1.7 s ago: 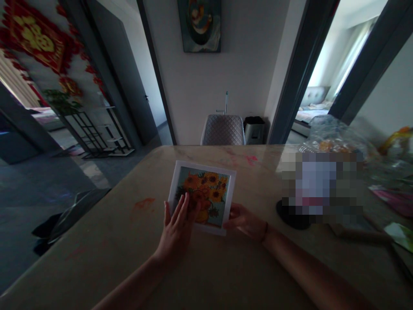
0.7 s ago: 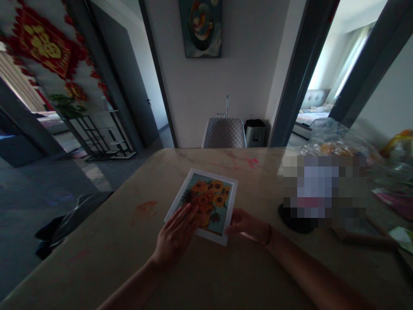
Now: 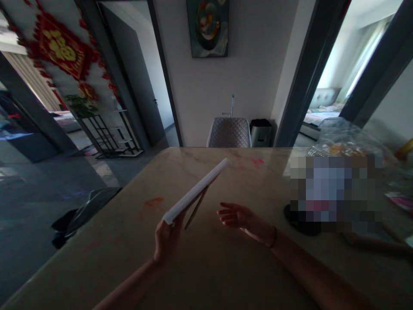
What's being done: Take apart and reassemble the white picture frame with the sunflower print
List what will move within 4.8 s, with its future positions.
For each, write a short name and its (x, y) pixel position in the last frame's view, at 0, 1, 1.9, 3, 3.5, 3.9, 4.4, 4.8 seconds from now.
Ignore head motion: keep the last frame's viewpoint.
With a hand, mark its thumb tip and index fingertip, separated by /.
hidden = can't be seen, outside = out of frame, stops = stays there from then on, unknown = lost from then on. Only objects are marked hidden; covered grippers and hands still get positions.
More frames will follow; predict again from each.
white picture frame: (197, 191) (208, 201) (232, 210) (232, 215) stops
brown backing board: (197, 201) (208, 201) (232, 210) (231, 215) stops
left hand: (184, 212)/(186, 210) (187, 212)/(190, 209) (207, 233)/(207, 219) (210, 247)/(215, 234) (213, 254)/(212, 232) (213, 236)/(212, 232) (208, 234)/(212, 212) (211, 234)/(213, 215)
right hand: (230, 224)/(222, 204) (239, 199)/(234, 202) (249, 193)/(246, 196) (233, 213)/(231, 208) (232, 212)/(232, 210) stops

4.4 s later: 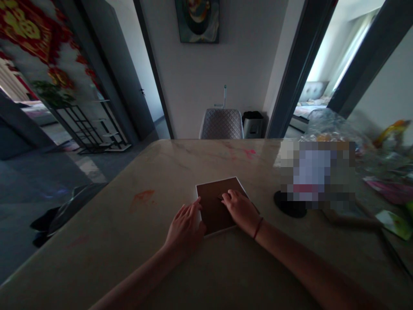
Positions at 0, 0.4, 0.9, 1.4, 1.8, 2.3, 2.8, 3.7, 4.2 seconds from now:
brown backing board: (223, 205) (223, 205) (223, 205) (223, 205) (223, 205) (223, 205) (223, 207) (222, 204) (226, 191)
left hand: (199, 223)/(204, 201) (203, 223)/(204, 205) (212, 237)/(204, 205) (212, 239)/(205, 208) (214, 243)/(206, 210) (214, 244)/(206, 211) (214, 240)/(206, 208) (213, 237)/(201, 197) (213, 235)/(208, 211)
right hand: (224, 201)/(224, 200) (224, 201)/(224, 201) (223, 201)/(223, 201) (224, 201)/(226, 198) (224, 203)/(225, 198) (224, 203)/(227, 199) (225, 203)/(226, 195) (226, 198)/(225, 197) (229, 186)/(227, 187)

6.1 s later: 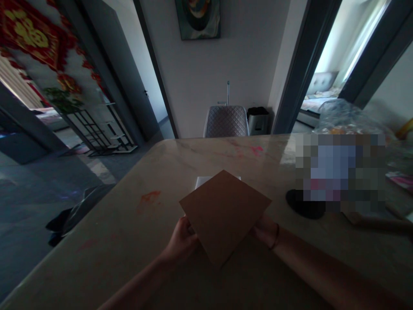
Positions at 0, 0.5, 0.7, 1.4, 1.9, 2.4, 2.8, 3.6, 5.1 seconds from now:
white picture frame: (213, 183) (219, 200) stops
brown backing board: (224, 214) (211, 200) (212, 200) (261, 167) (261, 168) (264, 170) stops
left hand: (210, 230)/(206, 220) (199, 219)/(199, 216) (199, 217)/(202, 213) (213, 226)/(212, 216) (212, 226)/(212, 223) (209, 223)/(210, 221) (211, 222)/(212, 207) (217, 226)/(213, 206) (213, 221)/(211, 208)

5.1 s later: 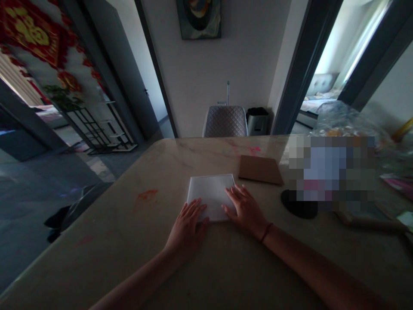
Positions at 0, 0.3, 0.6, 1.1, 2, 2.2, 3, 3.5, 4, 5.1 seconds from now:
right hand: (224, 206)/(225, 189) (224, 206)/(224, 189) (224, 208)/(221, 188) (220, 214)/(218, 192) (219, 217)/(220, 192) (216, 223)/(217, 195) (228, 199)/(228, 188) (229, 194)/(229, 182) (234, 191)/(225, 195) (223, 201)/(225, 190)

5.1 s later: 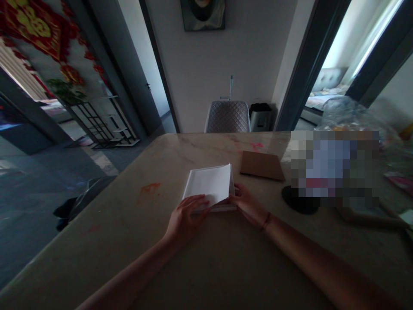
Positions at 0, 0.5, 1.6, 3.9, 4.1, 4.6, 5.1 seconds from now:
white picture frame: (210, 191) (211, 191) (211, 177) stops
sunflower print: (211, 186) (213, 186) (182, 175) (224, 203) (217, 195) (220, 210) (215, 207)
left hand: (207, 209)/(209, 203) (199, 202)/(201, 200) (176, 195)/(174, 195) (190, 214)/(193, 200) (185, 208)/(187, 198) (183, 199)/(182, 188) (183, 197)/(183, 196)
right hand: (223, 195)/(226, 184) (225, 193)/(225, 185) (235, 189)/(233, 194) unknown

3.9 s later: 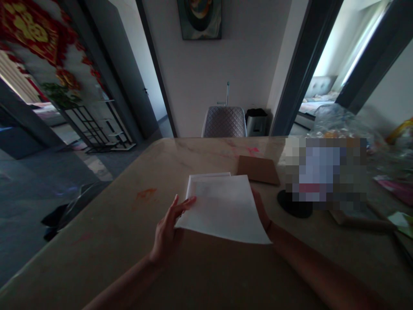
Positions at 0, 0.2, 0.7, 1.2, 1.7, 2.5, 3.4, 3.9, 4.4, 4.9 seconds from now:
sunflower print: (221, 208) (214, 200) (218, 216) (212, 213) (207, 206) (217, 194) (216, 192) (211, 185) stops
left hand: (187, 220)/(190, 206) (182, 214)/(184, 204) (180, 205)/(180, 194) (180, 202)/(180, 202) (176, 200)/(172, 198) (197, 213)/(193, 207) (193, 220)/(201, 210) (204, 228)/(212, 210) (191, 207)/(185, 191) (187, 201)/(186, 200)

